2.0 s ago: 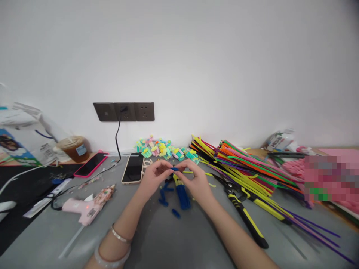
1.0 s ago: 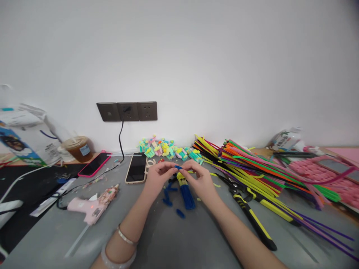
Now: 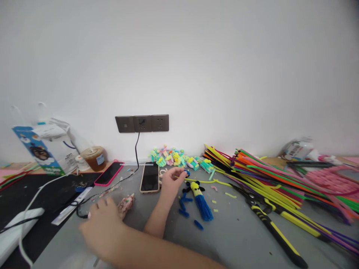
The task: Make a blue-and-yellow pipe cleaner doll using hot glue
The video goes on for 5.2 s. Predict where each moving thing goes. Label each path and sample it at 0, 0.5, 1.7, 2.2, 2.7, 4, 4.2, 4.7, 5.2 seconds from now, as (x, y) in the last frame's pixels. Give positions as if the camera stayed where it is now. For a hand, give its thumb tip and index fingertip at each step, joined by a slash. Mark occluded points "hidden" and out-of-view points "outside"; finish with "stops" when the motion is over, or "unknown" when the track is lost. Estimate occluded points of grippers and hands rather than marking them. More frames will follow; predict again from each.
pink hot glue gun: (121, 209) (122, 207) hidden (134, 189) (209, 183) (221, 185) stops
short blue pipe cleaner piece: (187, 173) (202, 187) (209, 190) (210, 192) (189, 172) (185, 171) stops
left hand: (188, 172)/(186, 173) (201, 186)/(203, 185) (208, 191)/(208, 191) (209, 193)/(210, 193) (182, 167)/(181, 164) (185, 171)/(182, 173) stops
right hand: (89, 231)/(91, 229) (90, 220)/(90, 213) unknown

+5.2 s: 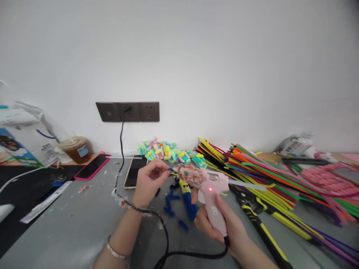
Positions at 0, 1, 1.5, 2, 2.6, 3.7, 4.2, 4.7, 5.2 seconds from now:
pink hot glue gun: (209, 185) (209, 186) (214, 189) (100, 176) (80, 208) (87, 208) stops
short blue pipe cleaner piece: (171, 169) (169, 168) (174, 170) (179, 173) (185, 180) (177, 170) (176, 169) stops
short blue pipe cleaner piece: (183, 225) (183, 225) (183, 225) (183, 225) (183, 225) (180, 219) (178, 218) (180, 228) (180, 228)
left hand: (170, 170)/(169, 172) (168, 168)/(165, 169) (172, 170)/(171, 171) (177, 174)/(177, 176) (183, 179)/(183, 180) (175, 171)/(174, 171) (174, 169)/(172, 169) stops
right hand: (214, 192)/(194, 205) (213, 193)/(195, 204) (220, 198)/(194, 200) (78, 204)/(102, 183) (86, 217)/(91, 195) (180, 219)/(182, 219) (174, 210)/(176, 207) (174, 196)/(171, 199) (173, 197)/(171, 198)

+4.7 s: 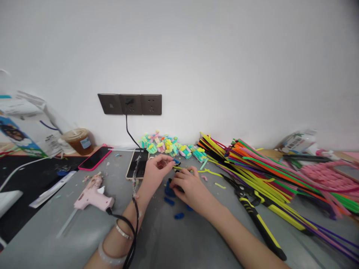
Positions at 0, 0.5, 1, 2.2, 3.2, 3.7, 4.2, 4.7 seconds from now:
short blue pipe cleaner piece: (177, 161) (176, 161) (176, 160) (184, 174) stops
short blue pipe cleaner piece: hidden hidden (170, 193) (190, 171) (186, 172) stops
left hand: (174, 162)/(173, 162) (174, 162)/(173, 161) (174, 161)/(172, 162) (187, 174)/(181, 174) stops
right hand: (174, 187)/(172, 190) (173, 188)/(171, 189) (177, 195)/(171, 191) (190, 172)/(188, 170) (186, 173)/(187, 171) stops

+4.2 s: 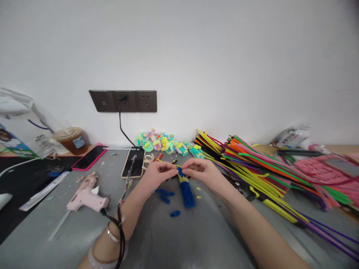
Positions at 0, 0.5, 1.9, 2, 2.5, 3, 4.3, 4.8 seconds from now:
short blue pipe cleaner piece: (179, 171) (179, 171) (170, 159) (171, 160) (177, 173) stops
short blue pipe cleaner piece: (181, 170) (181, 171) (173, 158) (173, 159) (180, 172) (180, 173) (177, 170) (178, 170)
left hand: (182, 172)/(178, 172) (181, 172)/(177, 173) (170, 159)/(166, 159) (171, 160)/(168, 161) (179, 174)/(175, 175) (179, 173)/(176, 175) (176, 171)/(173, 171) (177, 171)/(174, 172)
right hand: (180, 172)/(182, 171) (180, 172)/(182, 170) (180, 178)/(181, 180) (184, 171)/(187, 173) (184, 172)/(186, 175) (181, 174)/(184, 176) (178, 168)/(180, 172) (177, 169)/(179, 173)

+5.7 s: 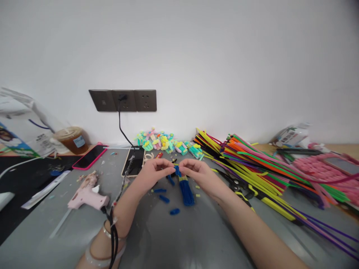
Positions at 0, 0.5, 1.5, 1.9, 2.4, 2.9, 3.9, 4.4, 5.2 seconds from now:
pink hot glue gun: (86, 195) (86, 195) (86, 195) (86, 195) (86, 195) (86, 195) (176, 142) (201, 170) (197, 182)
short blue pipe cleaner piece: (177, 170) (176, 169) (177, 169) (177, 170) (177, 169) (173, 160) (159, 165) (149, 169) (155, 185)
short blue pipe cleaner piece: (178, 170) (178, 168) (178, 168) (178, 169) (178, 168) (175, 160) (160, 166) (151, 170) (157, 187)
left hand: (178, 170)/(174, 171) (178, 169)/(174, 170) (179, 168)/(174, 170) (179, 168)/(174, 170) (178, 168)/(173, 169) (173, 161)/(169, 161) (169, 155)/(171, 154) (148, 161)/(147, 170) (158, 177)/(148, 179)
right hand: (177, 168)/(180, 171) (177, 168)/(179, 169) (177, 167)/(179, 169) (177, 167)/(179, 170) (178, 165)/(181, 169) (157, 187)/(157, 197) (166, 169)/(164, 175) (206, 176)/(186, 185) (202, 193)/(185, 203)

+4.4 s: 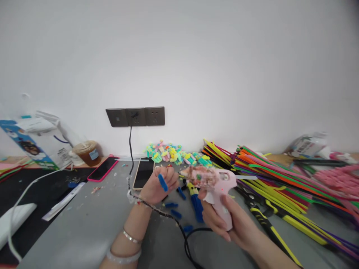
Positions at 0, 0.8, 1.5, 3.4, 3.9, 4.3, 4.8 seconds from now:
pink hot glue gun: (214, 185) (210, 197) (212, 199) (100, 176) (101, 203) (105, 203) (105, 203)
short blue pipe cleaner piece: (163, 182) (169, 199) (168, 198) (188, 180) (190, 179) (174, 164) (174, 168)
short blue pipe cleaner piece: (164, 184) (171, 201) (170, 200) (190, 181) (192, 180) (176, 165) (176, 169)
left hand: (162, 176)/(160, 183) (172, 192)/(161, 193) (168, 190)/(161, 192) (184, 174)/(185, 173) (188, 178)/(185, 177) (173, 166)/(170, 169) (172, 167)/(170, 172)
right hand: (220, 192)/(200, 200) (217, 209)/(200, 219) (219, 213)/(199, 220) (94, 200)/(111, 171) (105, 213)/(105, 192) (178, 209)/(175, 212) (182, 190)/(182, 193)

